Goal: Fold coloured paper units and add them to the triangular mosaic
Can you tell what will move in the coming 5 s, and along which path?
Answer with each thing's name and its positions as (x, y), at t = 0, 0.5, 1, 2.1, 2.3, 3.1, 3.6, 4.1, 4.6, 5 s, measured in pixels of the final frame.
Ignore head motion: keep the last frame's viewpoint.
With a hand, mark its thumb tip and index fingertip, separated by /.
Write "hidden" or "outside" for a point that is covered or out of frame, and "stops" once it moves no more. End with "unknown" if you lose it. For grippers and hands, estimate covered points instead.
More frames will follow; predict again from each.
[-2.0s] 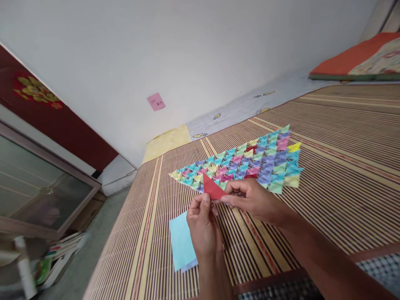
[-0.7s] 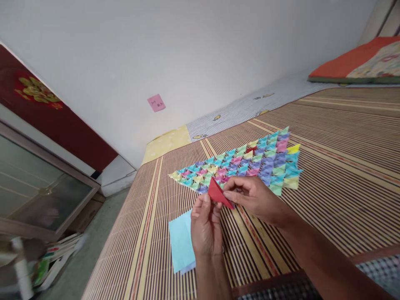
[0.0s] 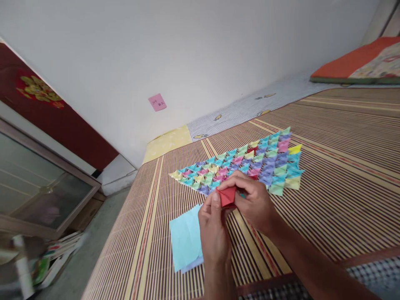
red folded paper unit: (227, 197) (225, 200) (221, 196) (231, 199) (231, 200) (223, 193) (219, 198) (218, 199) (221, 202) (234, 207)
left hand: (220, 191)/(227, 189) (220, 197)/(210, 187) (222, 196)/(224, 198) (231, 196)/(249, 209) (233, 197)/(249, 213) (222, 199)/(219, 194) (213, 198)/(214, 193) (211, 196)/(210, 197) (214, 196)/(209, 199) (222, 199)/(223, 205)
right hand: (229, 190)/(220, 193) (231, 195)/(215, 199) (229, 189)/(216, 187) (226, 184)/(228, 193) (224, 187)/(227, 195) (228, 182)/(221, 177) (224, 194)/(222, 200) (223, 190)/(226, 199) (223, 192)/(226, 198) (227, 196)/(230, 199)

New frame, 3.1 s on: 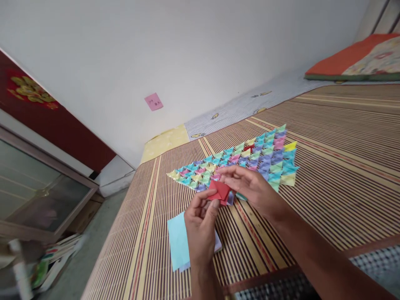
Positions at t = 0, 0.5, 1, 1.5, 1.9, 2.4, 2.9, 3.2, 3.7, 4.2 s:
red folded paper unit: (219, 192) (216, 196) (214, 197) (217, 200) (230, 205) (229, 199) (220, 192) (215, 190) (216, 192) (212, 191)
left hand: (218, 198)/(216, 192) (209, 197)/(210, 192) (207, 195)/(207, 196) (210, 195)/(206, 198) (219, 198)/(220, 204) (220, 198)/(220, 202) (216, 196)/(214, 199) (216, 196)/(213, 198) (213, 197)/(208, 190) (210, 195)/(208, 195)
right hand: (224, 180)/(217, 176) (220, 193)/(217, 198) (218, 189)/(222, 197) (219, 191)/(222, 196) (223, 195)/(226, 197) (223, 184)/(219, 184) (221, 197)/(221, 202) (222, 189)/(221, 195) (223, 187)/(217, 189) (219, 188)/(220, 196)

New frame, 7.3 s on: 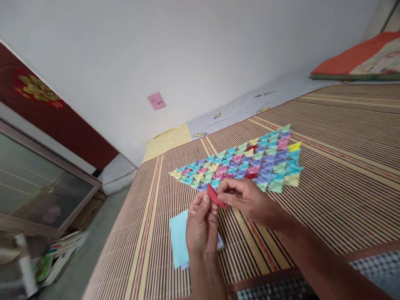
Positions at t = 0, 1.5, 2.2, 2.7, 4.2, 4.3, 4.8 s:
red folded paper unit: (214, 196) (215, 192) (217, 195) (213, 190) (214, 194) (214, 194) (222, 208)
left hand: (212, 195)/(209, 193) (212, 193)/(210, 188) (214, 193)/(214, 195) (208, 191)/(211, 193) (209, 192)/(214, 197) (208, 192)/(213, 196) (219, 197)/(221, 201)
right hand: (218, 196)/(220, 202) (222, 192)/(215, 192) (219, 190)/(220, 197) (218, 189)/(220, 197) (217, 192)/(220, 197) (215, 191)/(218, 193) (221, 201)/(229, 209)

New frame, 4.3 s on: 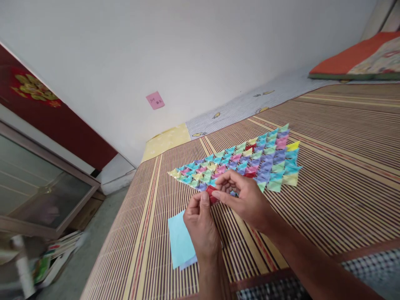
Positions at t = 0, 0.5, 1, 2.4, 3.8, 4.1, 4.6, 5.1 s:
red folded paper unit: (212, 194) (221, 208) (214, 192) (209, 189) (209, 192) (211, 191) (210, 194) (212, 194)
left hand: (206, 192)/(211, 196) (217, 197)/(219, 200) (210, 195)/(205, 192) (208, 194)/(207, 194) (209, 193)/(213, 198) (211, 192)/(213, 195) (212, 195)/(213, 198) (209, 194)/(208, 194)
right hand: (213, 191)/(217, 192) (219, 201)/(227, 209) (215, 201)/(217, 195) (216, 191)/(218, 197) (216, 191)/(220, 197) (216, 190)/(214, 191) (215, 193)/(217, 198) (216, 191)/(213, 194)

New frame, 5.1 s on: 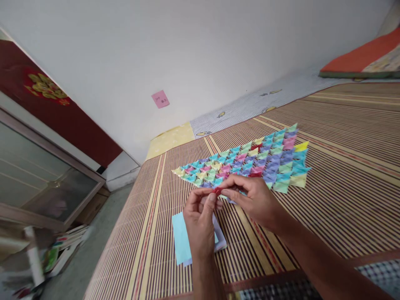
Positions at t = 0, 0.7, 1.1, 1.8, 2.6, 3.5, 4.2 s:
left hand: (214, 192)/(213, 192) (216, 191)/(217, 195) (213, 193)/(212, 190) (219, 195)/(220, 195) (208, 192)/(209, 192) (214, 190)/(216, 190) (205, 185)/(222, 180)
right hand: (221, 189)/(218, 192) (219, 191)/(220, 196) (221, 195)/(216, 190) (224, 190)/(225, 197) (230, 183)/(231, 188) (224, 189)/(221, 195) (221, 195)/(218, 197)

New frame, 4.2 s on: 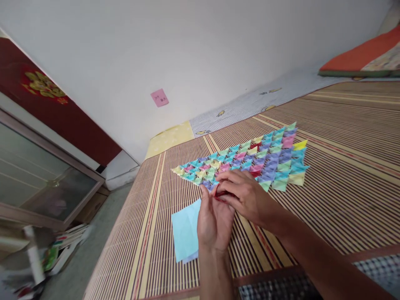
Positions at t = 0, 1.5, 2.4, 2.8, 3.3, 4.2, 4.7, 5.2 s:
red folded paper unit: (216, 194) (213, 200) (217, 198) (218, 196) (287, 138) (297, 138) stops
left hand: (204, 183)/(221, 178) (202, 186)/(215, 184) (202, 185)/(215, 174) (203, 185)/(214, 175) (203, 184)/(210, 175) (203, 187)/(207, 183) (206, 185)/(210, 180) (205, 186)/(210, 180)
right hand: (220, 193)/(217, 195) (219, 195)/(216, 200) (225, 186)/(221, 191) (228, 188)/(225, 192) (296, 131)/(292, 134) (299, 133)/(305, 134) (296, 134)/(301, 134) (295, 135)/(300, 135)

